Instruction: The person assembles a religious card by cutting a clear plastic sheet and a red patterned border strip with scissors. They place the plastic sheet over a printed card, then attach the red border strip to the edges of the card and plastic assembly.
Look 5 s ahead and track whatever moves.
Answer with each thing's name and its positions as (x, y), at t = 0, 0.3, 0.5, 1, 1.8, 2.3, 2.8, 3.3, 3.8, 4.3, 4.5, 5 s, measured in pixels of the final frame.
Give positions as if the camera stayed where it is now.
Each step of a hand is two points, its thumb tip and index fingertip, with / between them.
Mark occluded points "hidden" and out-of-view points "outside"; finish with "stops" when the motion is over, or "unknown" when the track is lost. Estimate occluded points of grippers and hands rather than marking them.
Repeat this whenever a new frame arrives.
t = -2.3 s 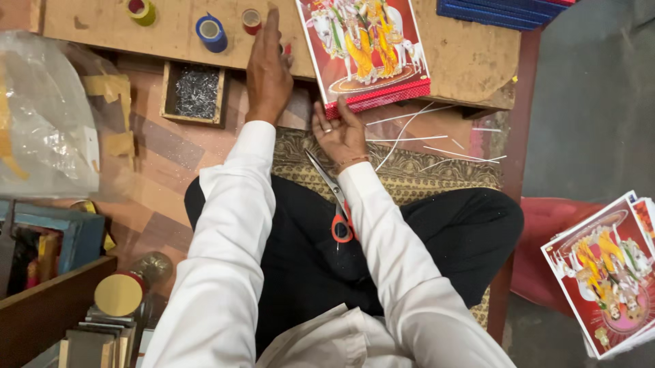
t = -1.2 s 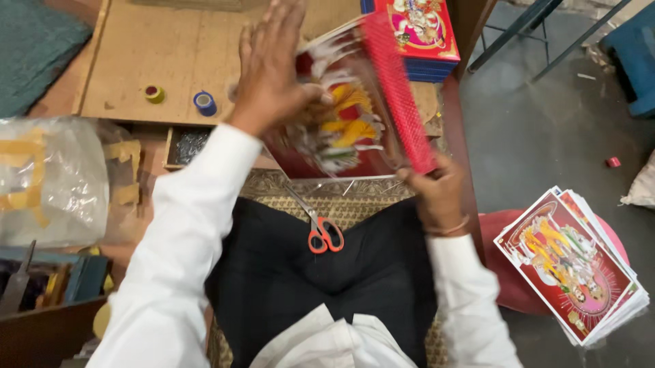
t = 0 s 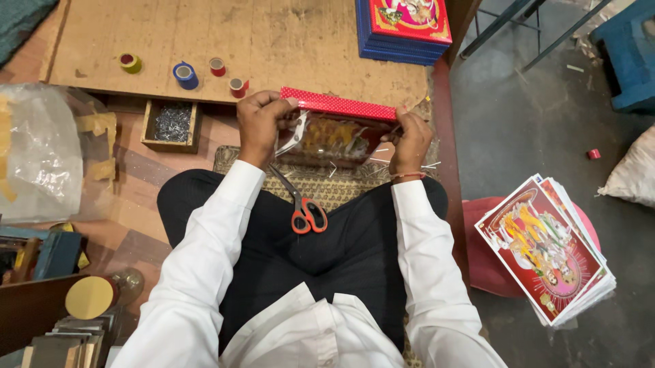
red deity picture card with cardboard backing: (333, 128) (339, 126) (331, 126) (333, 127) (332, 128) (331, 93) (322, 93) (325, 88) (327, 93) (326, 97) stops
left hand: (292, 100)/(291, 105) (287, 93)/(291, 101) (287, 91)/(293, 102) (287, 90)/(273, 79) (296, 102)/(294, 98) unknown
right hand: (403, 110)/(396, 121) (408, 112)/(408, 102) (350, 130)/(337, 108) (357, 117)/(350, 102) (396, 116)/(396, 110) (391, 111)/(387, 98) (377, 134)/(368, 126) (368, 122)/(364, 119) (352, 134)/(350, 135) (345, 141)/(345, 139) (338, 144)/(338, 146) (348, 151)/(372, 137)

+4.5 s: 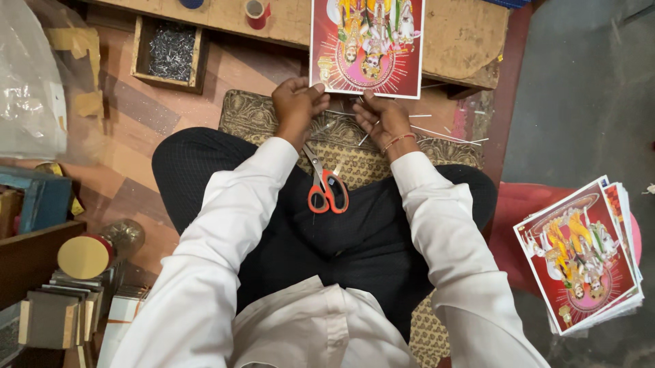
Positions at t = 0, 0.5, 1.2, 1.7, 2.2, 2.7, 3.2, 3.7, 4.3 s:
left hand: (320, 85)/(316, 79) (326, 99)/(306, 62) (326, 94)/(310, 63) (325, 93)/(306, 64) (324, 93)/(309, 64) (329, 90)/(309, 58) (329, 91)/(306, 58) (332, 91)/(311, 61) (336, 90)/(312, 60)
right hand: (370, 91)/(369, 93) (380, 102)/(411, 88) (389, 100)/(416, 85) (386, 100)/(413, 85) (380, 102)/(409, 83) (374, 105)/(407, 81) (377, 97)/(407, 77) (368, 98)/(391, 77) (369, 93)/(379, 82)

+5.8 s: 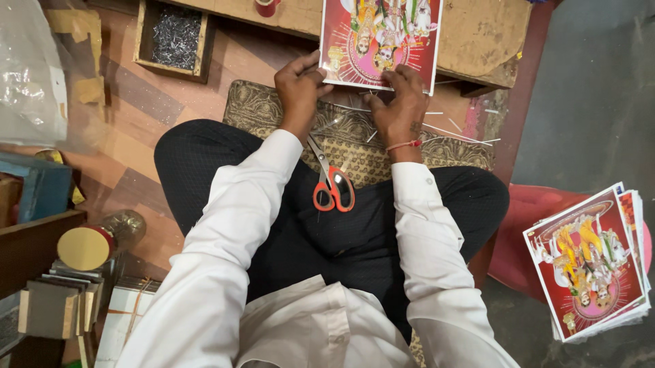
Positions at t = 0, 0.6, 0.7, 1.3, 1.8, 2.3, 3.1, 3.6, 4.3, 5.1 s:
red deity picture card with cardboard backing: (381, 22) outside outside outside outside outside outside outside outside outside
orange-handled scissors: (327, 172) (327, 172) (327, 172) (327, 172) (327, 172) (320, 152) (354, 195) (356, 178) (383, 170) (419, 155)
left hand: (323, 68)/(320, 50) (425, 27)/outside (364, 19)/outside (325, 76)/(328, 30) (328, 86)/(325, 39) (288, 55)/(282, 5) (282, 45)/outside (291, 56)/(280, 7) (310, 82)/(307, 41) (319, 105)/(318, 57)
right hand: (370, 99)/(388, 73) (420, 49)/(429, 41) (416, 59)/(421, 47) (448, 65)/(408, 44) (451, 51)/(431, 33) (318, 162)/(331, 150) (333, 221)/(321, 160) (316, 210)/(329, 155) (335, 195)/(351, 129) (368, 172)/(375, 100)

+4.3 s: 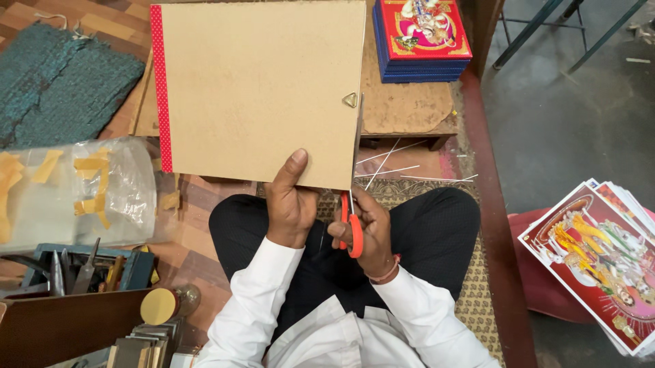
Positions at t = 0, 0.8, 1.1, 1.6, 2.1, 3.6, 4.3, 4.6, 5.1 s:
red deity picture card with cardboard backing: (260, 92) (266, 104) (262, 106) (276, 125) (261, 128) (253, 117) (325, 92) (329, 112) (318, 102)
orange-handled scissors: (351, 189) (364, 168) (362, 171) (379, 158) (381, 170) (338, 222) stops
left hand: (299, 154)/(295, 135) (308, 166)/(304, 142) (311, 170)/(304, 145) (317, 187)/(313, 161) (297, 184)/(293, 156) (302, 204)/(299, 175) (364, 187)/(350, 146) (335, 171)/(322, 145) (323, 164)/(320, 154)
right hand: (332, 226)/(338, 183) (345, 197)/(347, 159) (342, 197)/(349, 161) (360, 176)/(362, 147) (363, 194)/(368, 176) (402, 113)/(394, 111) (354, 173)/(358, 150) (374, 155)/(371, 145) (361, 155)/(358, 152)

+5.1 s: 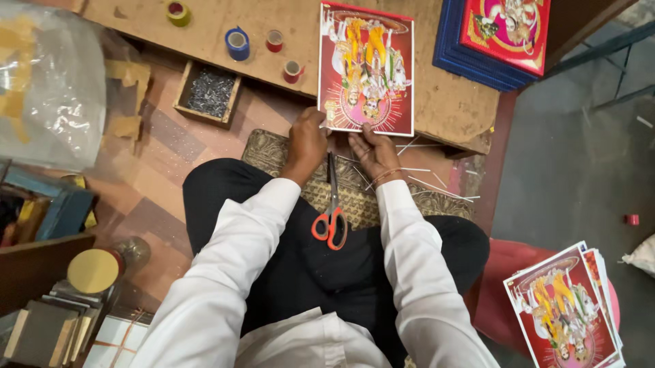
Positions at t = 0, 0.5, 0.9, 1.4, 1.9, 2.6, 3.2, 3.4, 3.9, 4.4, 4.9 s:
roll of red dotted border tape: (293, 72) (295, 75) (317, 95) (357, 137) (352, 142) (286, 138) (293, 134) (294, 133) (295, 133) (300, 134) (300, 133)
left hand: (325, 128)/(325, 115) (284, 87)/(289, 69) (309, 103)/(305, 92) (346, 142)/(347, 138) (352, 157)/(341, 152) (304, 150)/(279, 149) (302, 139)/(296, 137) (302, 139)/(297, 138) (305, 139)/(299, 138) (309, 138)/(302, 136) (310, 137)/(302, 136)
right hand: (366, 127)/(362, 122) (405, 146)/(403, 140) (358, 141)/(359, 129) (369, 144)/(366, 131) (359, 147)/(359, 146) (404, 150)/(402, 156) (406, 147)/(405, 152) (408, 147)/(406, 151) (409, 147)/(407, 152) stops

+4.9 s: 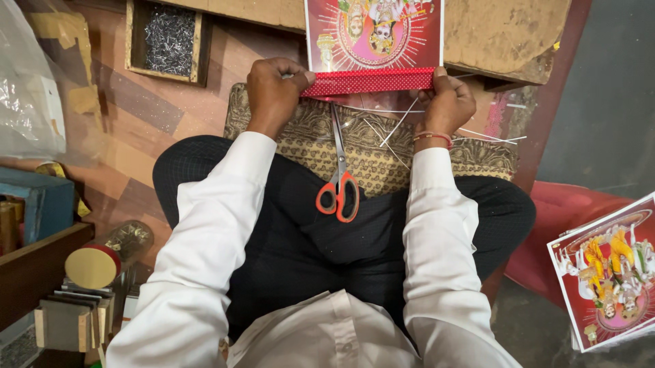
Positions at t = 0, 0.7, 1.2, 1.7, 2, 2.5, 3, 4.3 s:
orange-handled scissors: (341, 168) (341, 168) (341, 168) (341, 168) (341, 168) (346, 164) (319, 156) (334, 165)
roll of red dotted border tape: (292, 80) (302, 84) (309, 80) (307, 76) (308, 76) (309, 77) (311, 77) hidden
left hand: (311, 75)/(301, 75) (315, 72)/(313, 73) (325, 67)/(320, 70) (319, 62)/(312, 57) (316, 59)/(323, 35) (315, 55)/(327, 36) (315, 60)/(328, 37) (290, 30)/outside
right hand: (443, 69)/(441, 78) (451, 63)/(451, 59) (350, 101)/(343, 66) (427, 84)/(438, 52) (392, 110)/(405, 90) (346, 185)/(356, 163) (336, 159)/(319, 157) (335, 184)/(347, 164)

